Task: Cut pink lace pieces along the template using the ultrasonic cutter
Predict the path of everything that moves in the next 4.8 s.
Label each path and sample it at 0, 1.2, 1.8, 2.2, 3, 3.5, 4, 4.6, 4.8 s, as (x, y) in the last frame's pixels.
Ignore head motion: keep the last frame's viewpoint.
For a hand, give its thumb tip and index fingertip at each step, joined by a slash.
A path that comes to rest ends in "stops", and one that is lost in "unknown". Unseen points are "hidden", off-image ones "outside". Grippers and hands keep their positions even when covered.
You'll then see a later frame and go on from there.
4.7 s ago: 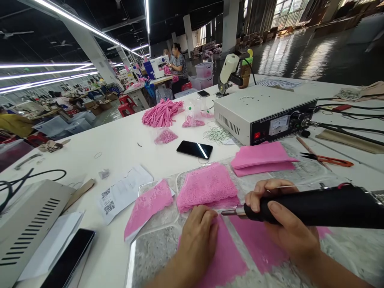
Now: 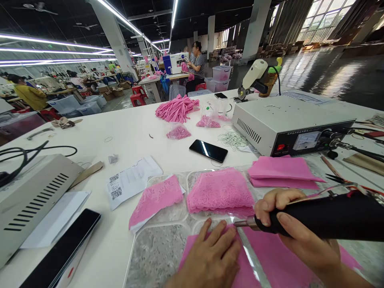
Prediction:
black handheld ultrasonic cutter: (324, 216) (281, 235) (237, 248) (234, 245) (227, 244) (228, 243) outside outside outside
left hand: (241, 258)/(242, 243) outside/(187, 286) outside/(199, 269) outside/(196, 268) outside/(197, 268) outside outside outside outside
right hand: (275, 208)/(281, 210) (275, 227)/(273, 216) (207, 234)/(214, 229) (208, 231)/(215, 227) (205, 232)/(209, 230) (204, 236)/(214, 232) outside/(203, 283) outside outside

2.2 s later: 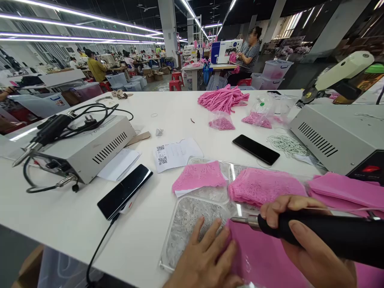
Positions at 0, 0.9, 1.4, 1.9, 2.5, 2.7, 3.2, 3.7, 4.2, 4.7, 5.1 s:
black handheld ultrasonic cutter: (327, 234) (317, 230) (316, 230) (292, 269) (283, 274) (282, 272) (283, 268) (306, 252) (318, 241) (311, 238) (309, 238)
left hand: (245, 284)/(236, 243) (245, 285)/(237, 243) (229, 283)/(226, 252) outside/(212, 280) outside/(214, 287) outside/(215, 286) outside/(214, 286) outside/(221, 264) (229, 287)/(229, 255) outside/(229, 256) outside/(229, 258)
right hand: (282, 213)/(293, 212) (278, 212)/(286, 212) (277, 216)/(291, 216) (277, 262)/(279, 252) (258, 263)/(264, 262) (256, 262)/(262, 262) (260, 257)/(265, 255) (274, 238)/(285, 237) (281, 223)/(288, 221) (278, 224)/(285, 222) (276, 224)/(285, 223)

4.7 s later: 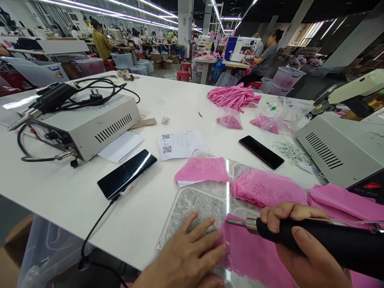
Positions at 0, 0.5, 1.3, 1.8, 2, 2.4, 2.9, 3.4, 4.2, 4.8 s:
black handheld ultrasonic cutter: (327, 240) (325, 239) (361, 246) outside outside outside outside outside outside outside
left hand: (226, 281)/(228, 248) (226, 285)/(228, 250) (219, 279)/(222, 252) (225, 245)/(238, 228) (226, 246)/(238, 228) (225, 240)/(238, 228) (224, 240)/(238, 228) (222, 239)/(237, 227) (226, 238)/(236, 226) outside
right hand: (291, 223)/(298, 222) (291, 223)/(299, 223) (319, 226)/(326, 225) (332, 225)/(343, 225) (327, 221)/(337, 221) (341, 223)/(347, 224) (356, 230)/(362, 230) (360, 225)/(367, 227) outside outside

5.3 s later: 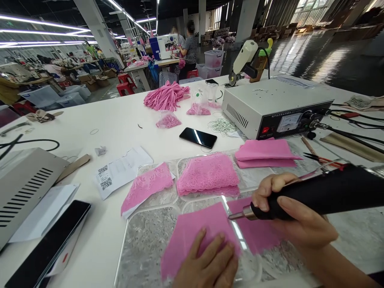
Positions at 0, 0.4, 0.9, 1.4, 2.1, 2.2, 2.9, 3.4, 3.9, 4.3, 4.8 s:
black handheld ultrasonic cutter: (317, 195) (330, 209) (326, 209) (344, 206) (353, 194) (345, 192) (323, 190) (319, 189) (323, 189) (341, 187) (339, 191)
left hand: (230, 275)/(237, 259) outside/(238, 260) outside/(238, 260) outside/(237, 262) (257, 259)/(251, 241) (260, 248)/(251, 232) (256, 241)/(247, 221) (254, 239)/(246, 222) (255, 240)/(246, 222) (267, 262)/(253, 244) (276, 278)/(257, 254)
right hand: (280, 196)/(279, 193) (291, 211)/(287, 205) (287, 211)/(285, 206) (302, 207)/(298, 200) (304, 189)/(302, 184) (299, 187)/(298, 181) (285, 187)/(286, 180) (282, 184)/(283, 179) (279, 185)/(281, 184) (304, 187)/(301, 183) (296, 190)/(292, 189)

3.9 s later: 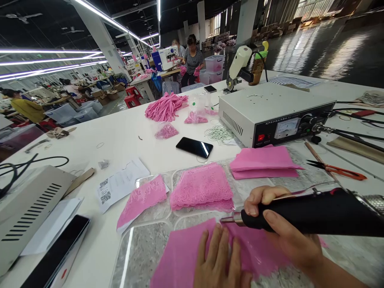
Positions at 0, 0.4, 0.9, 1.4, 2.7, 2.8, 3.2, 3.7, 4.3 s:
black handheld ultrasonic cutter: (309, 214) (328, 214) (325, 220) (319, 221) (330, 228) (334, 230) (353, 211) (335, 209) (371, 204)
left hand: (247, 266)/(239, 242) outside/(246, 269) outside/(252, 282) outside/(253, 285) outside/(254, 286) outside/(255, 287) (242, 263)/(242, 245) (242, 257)/(238, 238) (240, 256)/(237, 237)
right hand: (264, 207)/(266, 206) (289, 211)/(286, 207) (278, 216)/(276, 212) (283, 220)/(281, 216) (287, 234)/(283, 233) (288, 236)/(284, 234) (310, 199)/(313, 198) (291, 200)/(293, 199) (321, 192)/(333, 189)

